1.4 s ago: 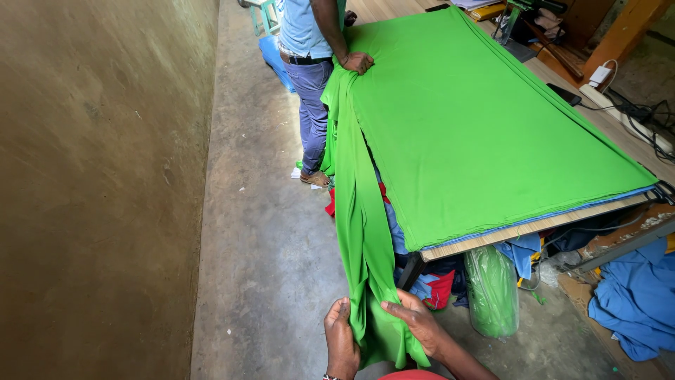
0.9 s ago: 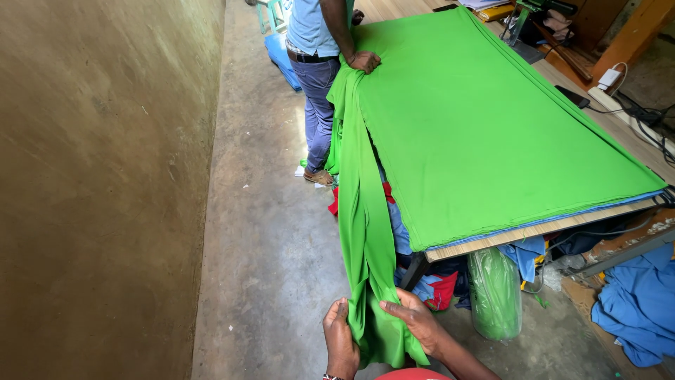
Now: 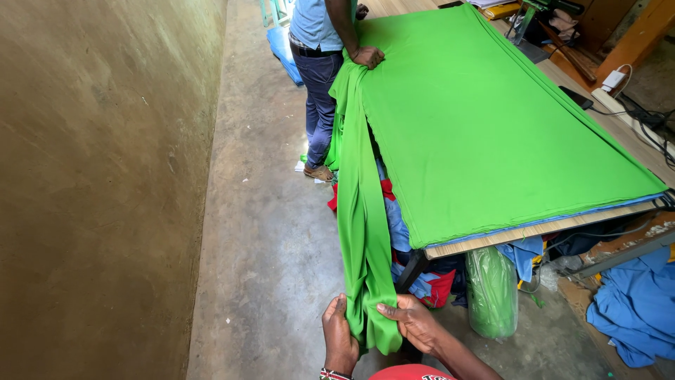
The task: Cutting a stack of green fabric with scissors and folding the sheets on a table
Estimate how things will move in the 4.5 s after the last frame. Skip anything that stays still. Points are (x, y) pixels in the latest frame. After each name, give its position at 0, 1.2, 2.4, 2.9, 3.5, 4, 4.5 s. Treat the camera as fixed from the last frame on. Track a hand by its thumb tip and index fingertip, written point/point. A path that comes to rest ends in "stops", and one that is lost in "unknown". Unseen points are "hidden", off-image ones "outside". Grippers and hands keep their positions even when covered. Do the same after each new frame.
green fabric sheet: (362, 203) (350, 225) (381, 225) (384, 234) (400, 260) (401, 243) (392, 238)
left hand: (343, 295)/(353, 293) (331, 330)/(339, 332) (353, 332)/(362, 333) (351, 347)/(359, 343) (379, 371)/(379, 367) (415, 357)/(409, 359) (396, 351)/(401, 344)
right hand: (377, 307)/(368, 305) (367, 343)/(362, 331) (403, 347)/(406, 342) (408, 363)/(416, 365) outside outside outside

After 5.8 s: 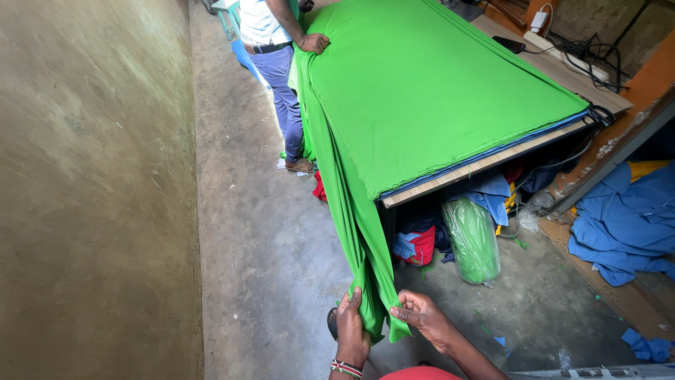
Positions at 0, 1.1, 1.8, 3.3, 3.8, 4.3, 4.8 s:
left hand: (358, 288)/(363, 281) (363, 298)/(362, 291) stops
right hand: (391, 309)/(407, 312) (396, 316)/(410, 320) (396, 316)/(412, 321) (394, 318)/(410, 324) stops

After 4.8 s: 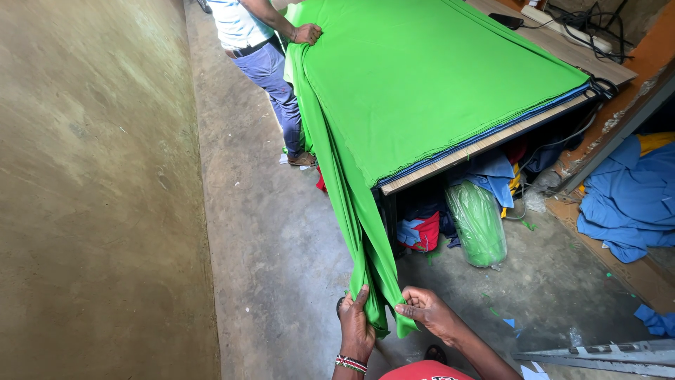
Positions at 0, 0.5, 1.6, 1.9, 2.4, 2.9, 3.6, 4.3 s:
green fabric sheet: (344, 188) (344, 189) (305, 177) (306, 177) (285, 180) (289, 176) (263, 171) (281, 191)
left hand: (367, 287)/(366, 280) (366, 286)/(366, 282) (281, 286)/(278, 275) (367, 285)/(364, 286) (264, 283)/(261, 281) (247, 299)/(251, 298) (306, 262)/(307, 275) (276, 291)/(283, 295)
right hand: (395, 306)/(411, 310) (396, 304)/(412, 307) (435, 260)/(433, 259) (387, 300)/(395, 300) (416, 237)/(415, 236) (423, 213)/(424, 210) (373, 269)/(380, 271) (396, 235)/(396, 235)

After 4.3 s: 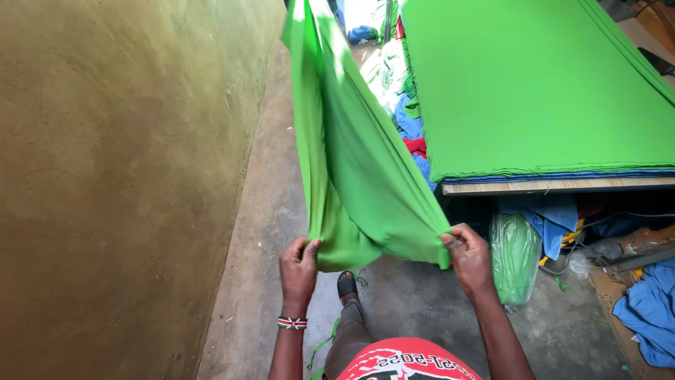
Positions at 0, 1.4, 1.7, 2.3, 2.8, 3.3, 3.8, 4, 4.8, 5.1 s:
green fabric sheet: (353, 148) (333, 136) (331, 153) (340, 165) (343, 173) (341, 174) (340, 174) (344, 178) (349, 171) (334, 160)
left hand: (313, 238)/(318, 244) (371, 246)/(372, 253) (366, 245)/(371, 252) (369, 252)/(376, 257) (365, 263)/(372, 262) (361, 268)/(370, 268) (349, 274)/(359, 275) (344, 278)/(354, 276) (333, 273)/(347, 268) (323, 258)/(329, 269)
right hand: (445, 235)/(445, 234) (377, 251)/(376, 247) (373, 254)/(375, 252) (377, 259)/(377, 256) (380, 269)/(372, 265) (372, 275)/(366, 271) (361, 278)/(355, 274) (357, 281)/(351, 277) (344, 277)/(346, 281) (335, 278)/(336, 284)

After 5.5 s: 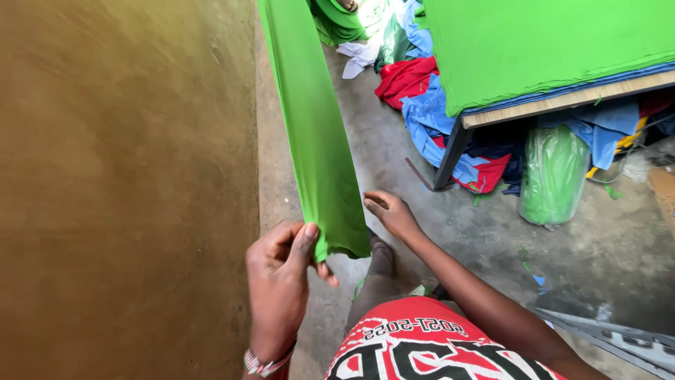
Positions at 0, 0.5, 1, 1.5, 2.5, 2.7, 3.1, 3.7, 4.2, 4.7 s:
green fabric sheet: (314, 121) (156, 110) (217, 91) (415, 28) outside outside outside outside outside outside
right hand: (365, 202)/(363, 194) (352, 185)/(340, 190) (430, 172)/(438, 174) (624, 87)/(630, 87) outside outside outside outside outside outside

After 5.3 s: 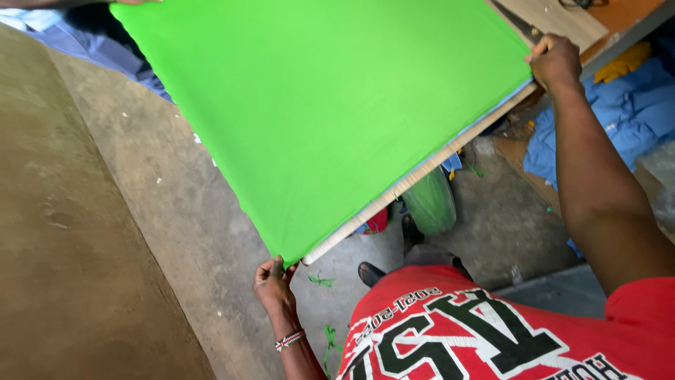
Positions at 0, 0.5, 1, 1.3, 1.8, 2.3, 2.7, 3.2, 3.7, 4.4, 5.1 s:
green fabric sheet: (322, 95) (327, 72) (327, 59) stops
left hand: (276, 257)/(276, 264) (282, 219)/(261, 215) (328, 192)/(298, 179) (329, 191)/(299, 180) (330, 190)/(300, 179) (330, 189)/(300, 178) (329, 189)/(300, 175) (331, 187)/(301, 173) (326, 191)/(296, 177) (281, 218)/(253, 223) (278, 220)/(276, 222)
right hand: (527, 58)/(535, 60) (531, 59)/(538, 61) (534, 57)/(537, 54) (482, 62)/(482, 44) (435, 80)/(442, 61) (438, 69)/(443, 50) (422, 26)/outside (477, 11)/outside (472, 14)/outside (485, 29)/(481, 12) (486, 29)/(483, 11)

